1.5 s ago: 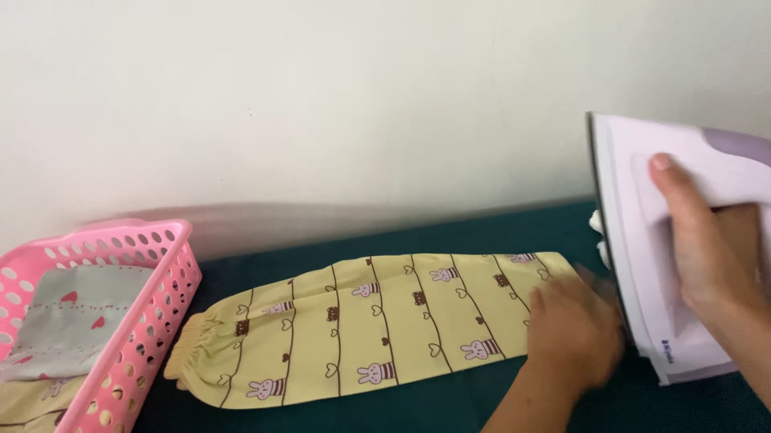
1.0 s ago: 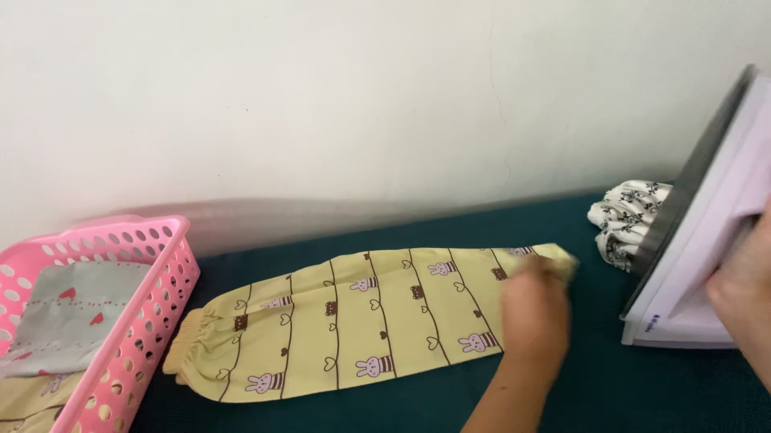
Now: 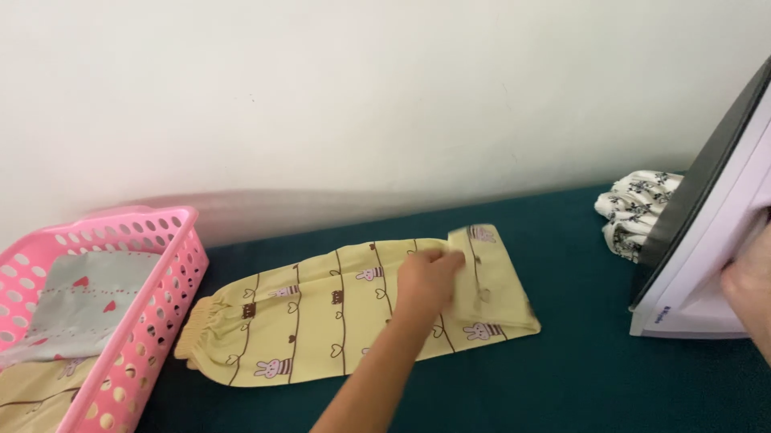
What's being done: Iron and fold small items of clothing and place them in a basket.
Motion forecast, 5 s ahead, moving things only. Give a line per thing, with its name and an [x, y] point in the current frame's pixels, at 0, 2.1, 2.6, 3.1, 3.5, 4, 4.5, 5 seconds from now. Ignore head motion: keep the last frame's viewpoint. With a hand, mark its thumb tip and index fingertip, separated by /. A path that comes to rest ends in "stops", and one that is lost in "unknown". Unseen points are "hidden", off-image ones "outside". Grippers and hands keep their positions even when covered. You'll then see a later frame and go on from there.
yellow bunny-print pants: [355, 308] [323, 316] [313, 320] [313, 320] [313, 320] [313, 320] [313, 320] [342, 318]
lilac clothes iron: [717, 223] hidden [529, 274] [525, 280] [525, 293] [527, 296] [545, 290] [635, 239]
left hand: [459, 257]/[461, 269] [395, 268]/[375, 236] [384, 301]/[374, 265] [374, 299]/[350, 271] [371, 300]/[346, 271] [368, 311]/[344, 274] [369, 309]/[344, 273] [441, 288]/[417, 264]

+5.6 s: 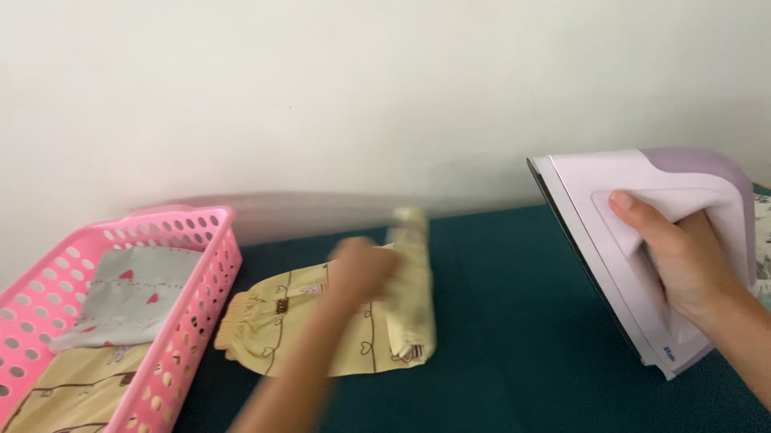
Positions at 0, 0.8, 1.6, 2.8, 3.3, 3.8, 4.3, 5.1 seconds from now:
yellow bunny-print pants: [361, 319] [309, 315] [410, 279] [424, 306] [450, 312] [456, 321] stops
lilac clothes iron: [651, 247] [626, 258] [650, 242] [557, 310] [627, 251] [629, 254] [629, 248] [623, 256]
left hand: [393, 292]/[383, 282] [255, 313]/[227, 308] [369, 209]/[378, 217] [386, 292]/[371, 274] [544, 377]/[530, 338] [588, 404]/[571, 401] [606, 408]/[602, 384] [585, 399]/[575, 391]
right hand: [615, 199]/[607, 196] [582, 218]/[585, 214] [637, 186]/[617, 182] [462, 323]/[474, 289] [555, 206]/[567, 211] [563, 205]/[574, 202] [565, 199]/[580, 192] [554, 209]/[567, 207]

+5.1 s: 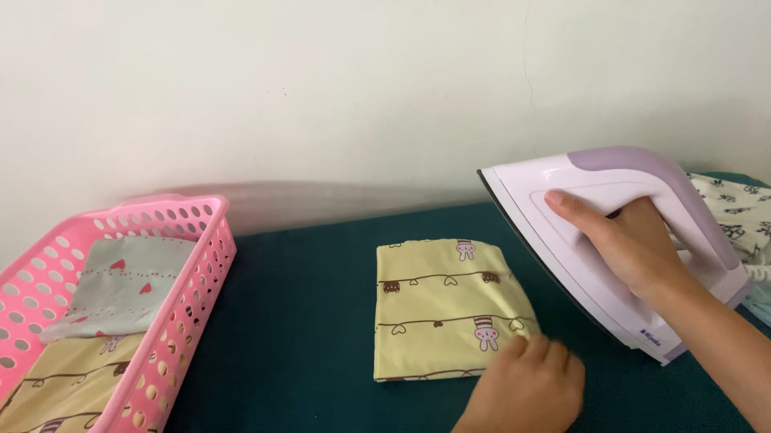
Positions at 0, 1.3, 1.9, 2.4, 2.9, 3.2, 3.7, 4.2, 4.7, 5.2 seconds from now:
lilac clothes iron: [617, 247] [553, 297] [545, 299] [543, 313] [521, 273] [532, 308] [546, 298] [561, 285] [604, 261] [584, 298]
left hand: [578, 386]/[568, 378] [384, 338]/[358, 300] [380, 313]/[373, 277] [391, 280]/[382, 254] [381, 286]/[380, 255] [382, 284]/[398, 263] stops
right hand: [551, 200]/[563, 199] [462, 319]/[483, 293] [454, 320]/[465, 280] [461, 348]/[468, 305] [430, 289]/[456, 269] [451, 335]/[453, 294] [460, 326]/[477, 287] [470, 305]/[493, 276] [512, 278]/[529, 261] [525, 334]/[532, 304]

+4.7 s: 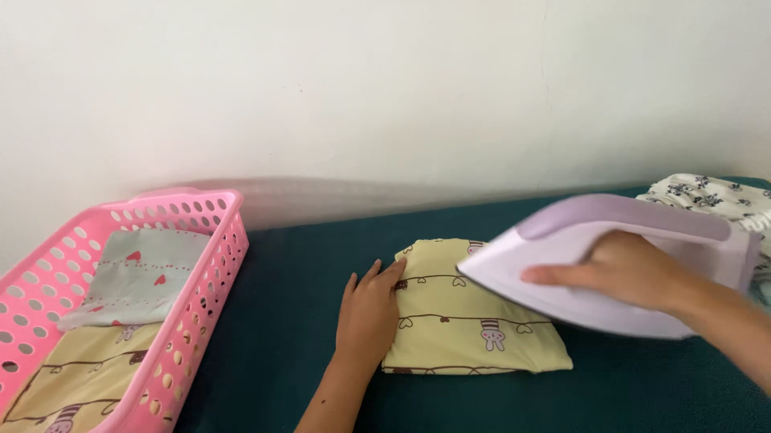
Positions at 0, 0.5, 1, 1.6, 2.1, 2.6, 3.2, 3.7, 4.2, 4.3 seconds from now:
yellow bunny-print pants: [467, 313] [467, 313] [474, 322] [183, 171] [65, 197] [107, 250] [145, 265] [113, 280] stops
lilac clothes iron: [617, 265] [593, 301] [651, 193] [640, 215] [626, 212] [605, 213] [618, 218] [611, 208] [630, 206] [630, 206]
left hand: [388, 285]/[402, 260] [391, 283]/[403, 260] [439, 299]/[411, 301] [174, 147]/[183, 145] [40, 159]/[70, 186] [128, 229]/[133, 258] [125, 250]/[75, 243] [168, 268]/[139, 211] [293, 185]/[265, 99] [304, 183]/[282, 95]
right hand: [523, 280]/[540, 263] [536, 337]/[541, 307] [663, 149]/[631, 139] [699, 176]/[651, 162] [705, 180]/[655, 162] [706, 182]/[654, 162] [716, 189]/[656, 166] [686, 173]/[638, 155] [652, 277]/[653, 263] [676, 282]/[680, 277]

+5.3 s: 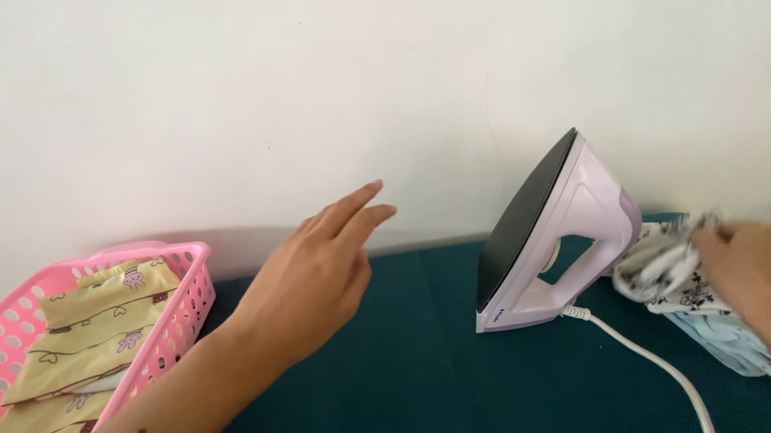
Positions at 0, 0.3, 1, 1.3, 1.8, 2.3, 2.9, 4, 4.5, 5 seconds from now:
lilac clothes iron: [557, 238] [557, 238] [557, 238] [557, 238] [557, 238] [557, 238] [557, 238] [557, 238] [558, 225] [640, 240]
white floral pants: [669, 262] [620, 278] [390, 355] [370, 342] [369, 379] [350, 398] [353, 338] [372, 385] stops
left hand: [361, 258]/[386, 211] [423, 284]/[426, 243] [269, 321]/[276, 313] [245, 276]/[258, 276] [260, 353]/[273, 334] [265, 372]/[284, 350] [228, 257]/[217, 266] [336, 324]/[319, 311] [438, 355]/[418, 316] [349, 316]/[346, 292]

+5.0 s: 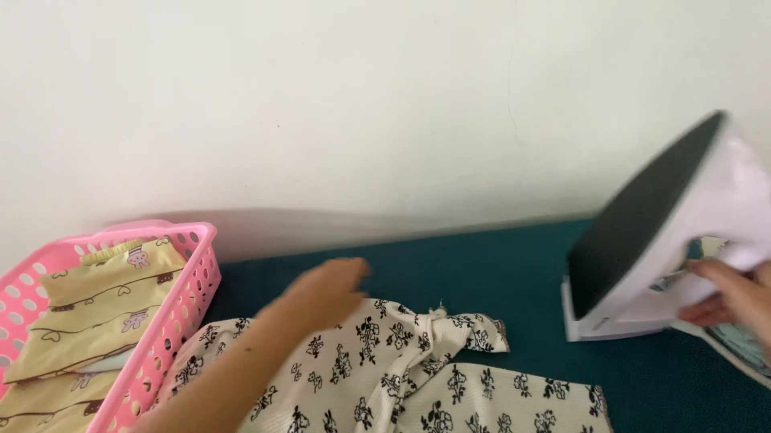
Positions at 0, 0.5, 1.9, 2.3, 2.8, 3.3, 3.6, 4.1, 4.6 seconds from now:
lilac clothes iron: [669, 235] [654, 252] stops
white floral pants: [385, 375] [380, 372] [365, 333] [358, 331] [365, 325] [372, 329] [373, 331] [379, 327] [379, 327]
left hand: [363, 300]/[361, 276] [301, 317]/[298, 315] [284, 256]/[280, 257] [255, 270]/[245, 262] [246, 244]/[236, 242] [350, 292]/[334, 269] [318, 271]/[307, 254] [356, 304]/[349, 282] [414, 335]/[380, 283]
right hand: [688, 266]/[686, 273] [607, 241]/[641, 234] [507, 235]/[521, 231] [504, 216]/[510, 220] [529, 207]/[531, 212] [512, 192]/[519, 200] [509, 236]/[512, 211] [440, 265]/[441, 235] [463, 273]/[492, 246]

